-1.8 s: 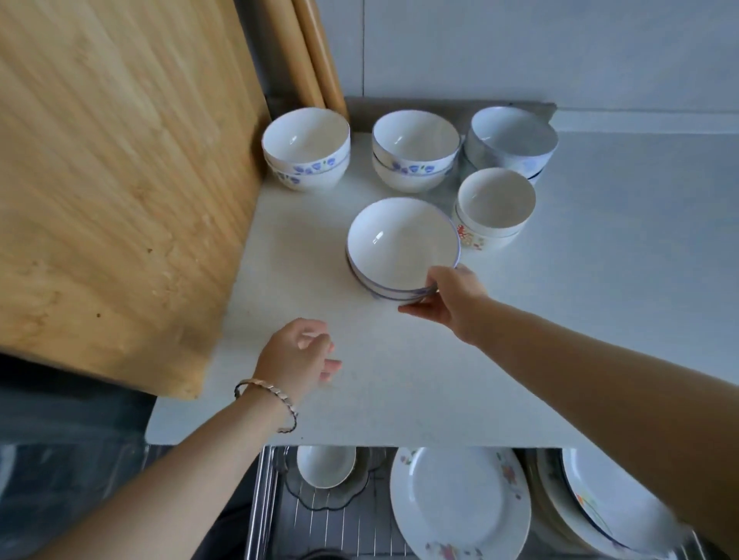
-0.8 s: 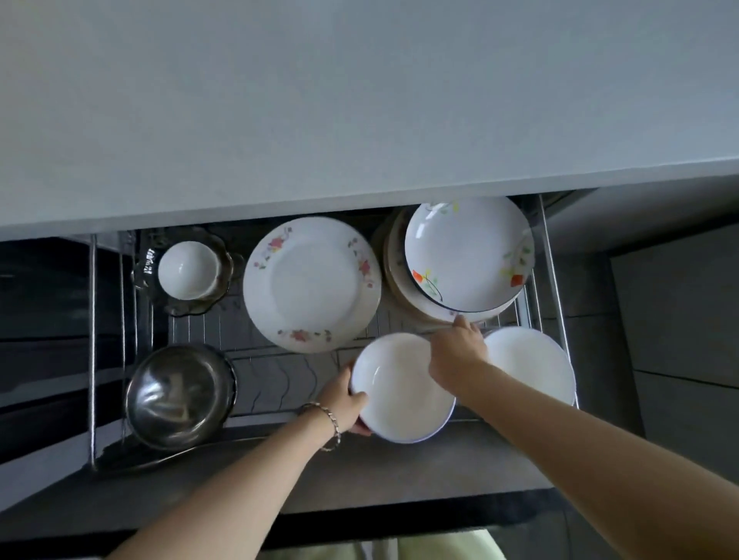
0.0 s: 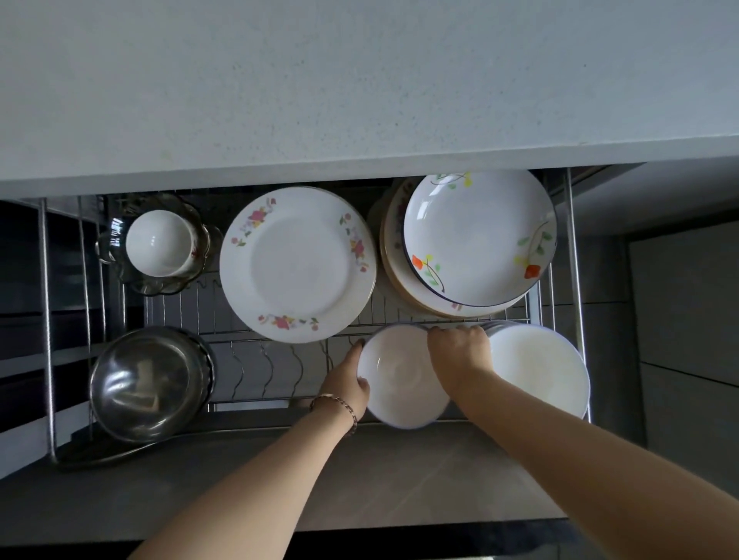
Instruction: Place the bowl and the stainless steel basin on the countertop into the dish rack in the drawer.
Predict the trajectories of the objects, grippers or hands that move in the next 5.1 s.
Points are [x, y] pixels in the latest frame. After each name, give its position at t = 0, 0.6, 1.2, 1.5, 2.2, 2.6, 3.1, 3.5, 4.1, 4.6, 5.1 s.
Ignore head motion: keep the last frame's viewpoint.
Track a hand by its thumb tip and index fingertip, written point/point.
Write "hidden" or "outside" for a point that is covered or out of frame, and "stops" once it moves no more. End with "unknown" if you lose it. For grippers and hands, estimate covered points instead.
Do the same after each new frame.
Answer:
stack of small red-patterned bowls: outside outside outside outside [175, 191] [271, 409] [295, 384] [308, 380] [288, 381] stops
left hand: [359, 374]/[359, 335] [373, 369]/[362, 332] [87, 66]/[123, 68] outside [109, 188]/[125, 135] [238, 404]/[263, 352] [220, 386]/[230, 374] [226, 383]/[239, 373] [103, 190]/[126, 182] outside outside
right hand: [447, 345]/[439, 341] [449, 354]/[441, 340] outside/[276, 30] outside [220, 228]/[183, 171] [318, 390]/[304, 354] [329, 377]/[330, 352] [332, 390]/[342, 385] [235, 263]/[241, 249] outside outside

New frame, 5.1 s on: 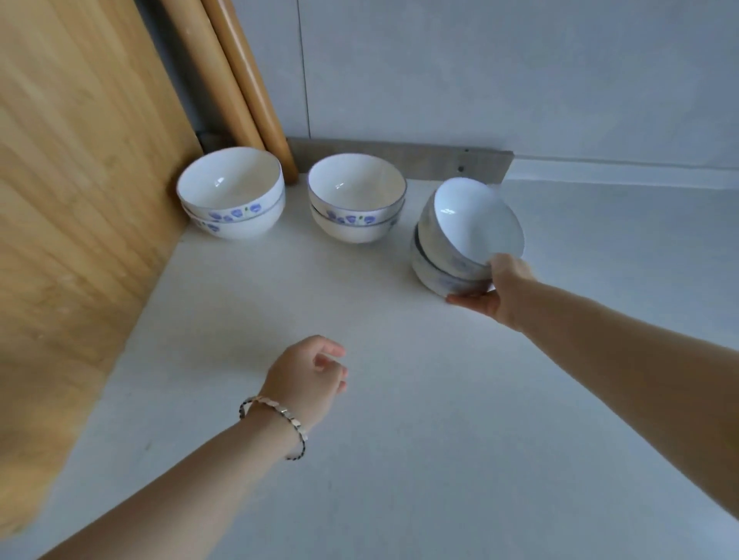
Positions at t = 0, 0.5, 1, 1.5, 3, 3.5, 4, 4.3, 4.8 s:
stack of pale blue bowls: [466, 237] outside outside outside outside hidden hidden hidden hidden
stack of blue-flowered white bowls: [357, 196] [357, 196] [357, 196] [357, 196] [357, 196] [357, 196] [357, 196] [367, 211] [510, 471]
left hand: [324, 362]/[347, 358] outside outside outside outside [273, 476]/[283, 506] [283, 264]/[295, 262] [288, 280]/[295, 278] [476, 523]/[463, 506]
right hand: [483, 269]/[480, 260] outside outside outside outside [412, 486]/[398, 479] [374, 204]/[383, 224] [381, 231]/[382, 233] [605, 555]/[587, 537]

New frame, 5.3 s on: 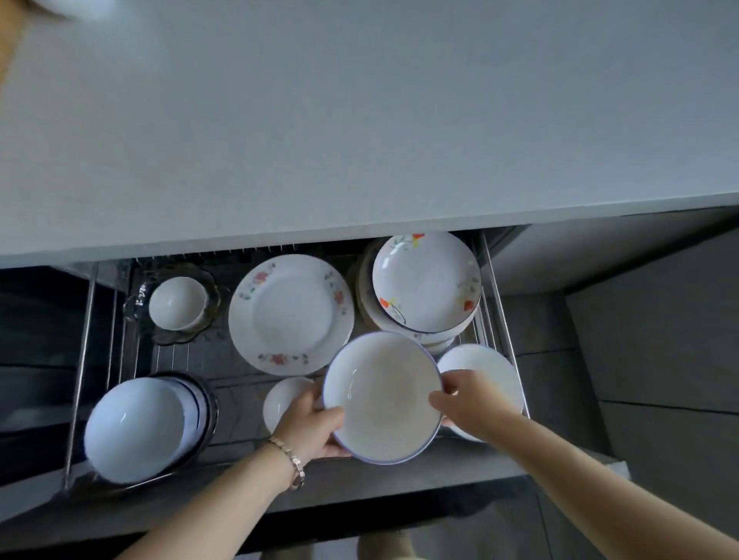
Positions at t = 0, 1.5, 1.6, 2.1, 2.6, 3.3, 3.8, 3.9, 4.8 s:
stack of blue-flowered white bowls: [382, 397] [389, 413] [389, 413] [389, 413] [389, 413] [389, 413] [389, 413] [389, 413] hidden
stack of blue-flowered white bowls: [75, 7] [75, 7] [75, 7] [75, 7] outside [147, 76] [319, 314] [354, 361] [389, 405]
left hand: [337, 418]/[346, 385] [337, 378]/[329, 366] [299, 354]/[305, 352] outside/[5, 117] [34, 101]/[42, 87] [10, 7]/[51, 56] [259, 341]/[259, 296] [298, 382]/[304, 335] [347, 405]/[339, 380]
right hand: [434, 400]/[435, 411] [389, 352]/[379, 340] [366, 336]/[355, 333] [90, 99]/[97, 109] outside [160, 93]/[141, 78] [361, 290]/[353, 298] [404, 345]/[397, 357] [434, 402]/[428, 399]

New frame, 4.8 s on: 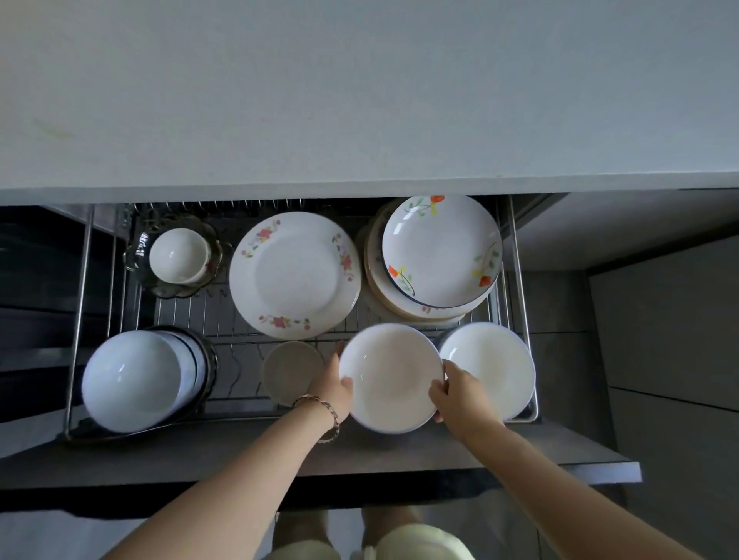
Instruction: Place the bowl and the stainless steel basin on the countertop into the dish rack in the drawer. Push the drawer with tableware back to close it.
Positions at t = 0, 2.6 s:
stack of blue-flowered white bowls: [390, 378] [373, 220]
drawer with wire dish rack: [306, 341] [296, 250]
left hand: [346, 374]/[339, 347] [225, 270]/[246, 280]
right hand: [437, 380]/[431, 375] [405, 264]/[399, 280]

